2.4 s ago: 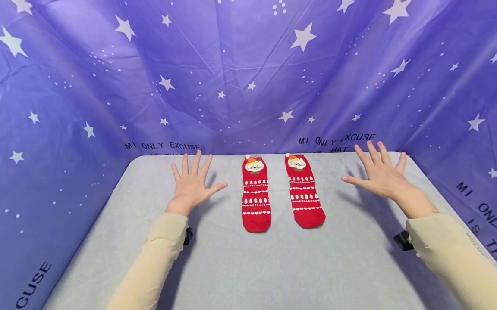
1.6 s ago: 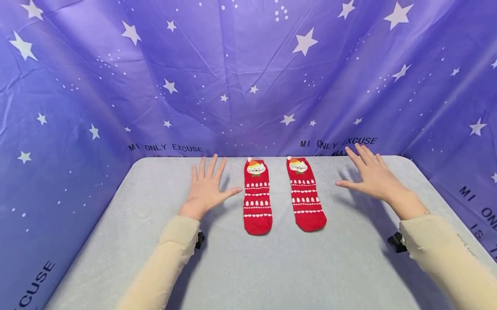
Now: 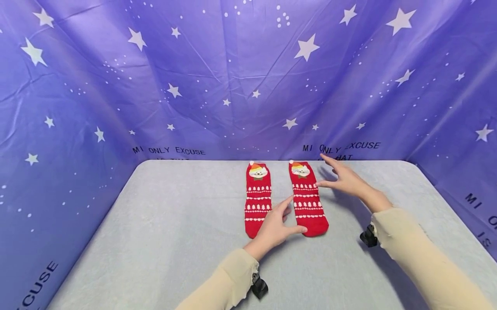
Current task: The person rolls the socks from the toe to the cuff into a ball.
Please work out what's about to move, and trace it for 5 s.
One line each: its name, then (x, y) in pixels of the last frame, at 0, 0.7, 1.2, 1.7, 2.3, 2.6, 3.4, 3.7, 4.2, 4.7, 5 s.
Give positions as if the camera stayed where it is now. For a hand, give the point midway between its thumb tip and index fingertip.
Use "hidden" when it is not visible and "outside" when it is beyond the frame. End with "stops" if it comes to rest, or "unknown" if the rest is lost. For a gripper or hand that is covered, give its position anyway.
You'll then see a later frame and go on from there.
red Christmas sock: (308, 199) (308, 199) (307, 198) (300, 190) (264, 193) (258, 197) stops
red Christmas sock: (259, 199) (259, 199) (259, 199) (259, 199) (259, 199) hidden hidden hidden hidden hidden (249, 230)
left hand: (304, 211) (305, 219) (305, 217) (299, 205) (261, 215) (255, 220) (248, 225) (242, 223) (252, 234) (260, 235) (258, 239)
right hand: (323, 169) (317, 172) (312, 173) (306, 162) (274, 157) (266, 163) (271, 169) (276, 171) (274, 186) (269, 214) (269, 235)

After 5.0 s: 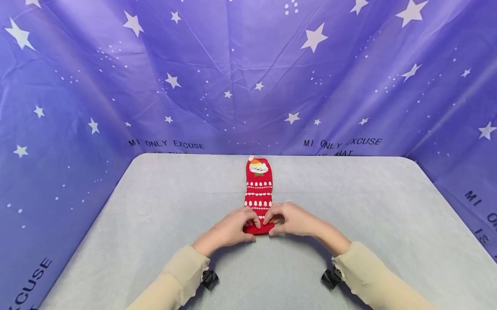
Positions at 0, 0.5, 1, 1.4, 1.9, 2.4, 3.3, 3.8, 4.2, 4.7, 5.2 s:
red Christmas sock: (259, 231) (257, 227) (257, 221) (257, 218) (257, 217) (258, 218) (260, 211) (259, 212) (260, 213) (260, 208) (260, 203)
left hand: (260, 236) (257, 231) (252, 223) (250, 218) (253, 222) (251, 220) (249, 211) (251, 213) (253, 217) (250, 211) (249, 206)
right hand: (271, 232) (270, 229) (272, 222) (274, 218) (271, 220) (271, 220) (275, 212) (273, 213) (273, 219) (274, 212) (275, 206)

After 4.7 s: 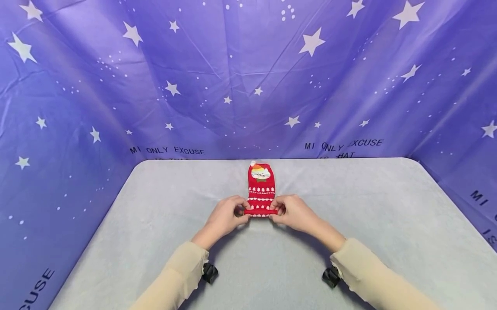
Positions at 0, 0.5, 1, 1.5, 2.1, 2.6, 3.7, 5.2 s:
red Christmas sock: (261, 214) (261, 210) (262, 209) (261, 209) (262, 204) (262, 205) (263, 206) (262, 201)
left hand: (252, 216) (251, 210) (253, 207) (253, 211) (251, 206) stops
right hand: (276, 217) (277, 210) (277, 207) (276, 211) (277, 204) stops

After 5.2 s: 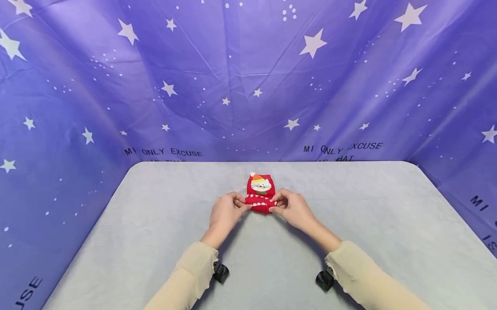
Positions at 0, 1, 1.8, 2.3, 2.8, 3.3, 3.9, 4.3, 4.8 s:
red Christmas sock: (261, 205) (262, 210) (262, 206) (261, 202) (260, 196) (263, 195) (267, 197) (262, 201) (258, 200)
left hand: (251, 207) (253, 210) (253, 203) (256, 206) (254, 195) (262, 198) (263, 193) (263, 195) (259, 191)
right hand: (276, 208) (278, 212) (275, 206) (275, 202) (271, 195) (270, 194) (271, 191) (270, 198) (272, 199)

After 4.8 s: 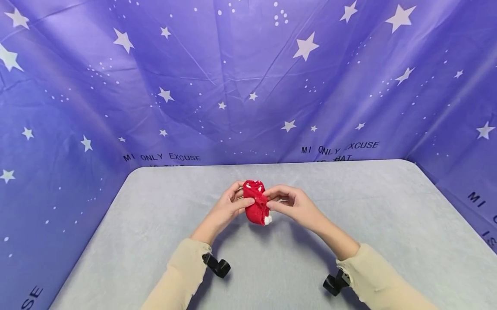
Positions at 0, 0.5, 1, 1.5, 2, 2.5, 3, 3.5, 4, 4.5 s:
red Christmas sock: (256, 202) (263, 201) (263, 212) (264, 212) (263, 209) (262, 207) (259, 203) (264, 202) (265, 201) (262, 197)
red Christmas sock: (256, 202) (262, 201) (263, 212) (264, 212) (263, 209) (262, 207) (259, 203) (264, 202) (265, 201) (262, 197)
left hand: (257, 193) (262, 192) (265, 205) (267, 206) (266, 202) (265, 200) (260, 193) (261, 196) (262, 192) (262, 187)
right hand: (270, 200) (282, 188) (276, 195) (281, 198) (279, 198) (276, 196) (268, 201) (272, 198) stops

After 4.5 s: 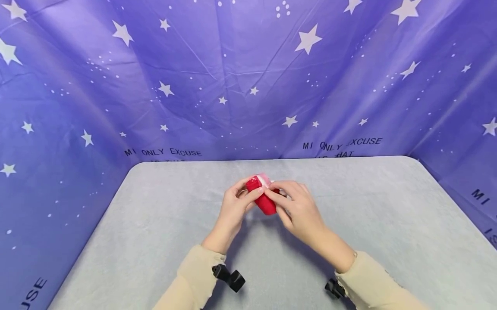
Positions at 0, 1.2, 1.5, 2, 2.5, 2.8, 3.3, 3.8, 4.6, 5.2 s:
red Christmas sock: (262, 194) (260, 196) (259, 192) (260, 193) (258, 181) (263, 178) (259, 176) (259, 183) (258, 193) (263, 191)
red Christmas sock: (262, 194) (260, 196) (259, 192) (260, 193) (258, 181) (263, 178) (259, 176) (259, 183) (258, 193) (263, 191)
left hand: (263, 184) (255, 183) (254, 184) (259, 191) (254, 181) (263, 179) (256, 172) (259, 181) (258, 186) (264, 190)

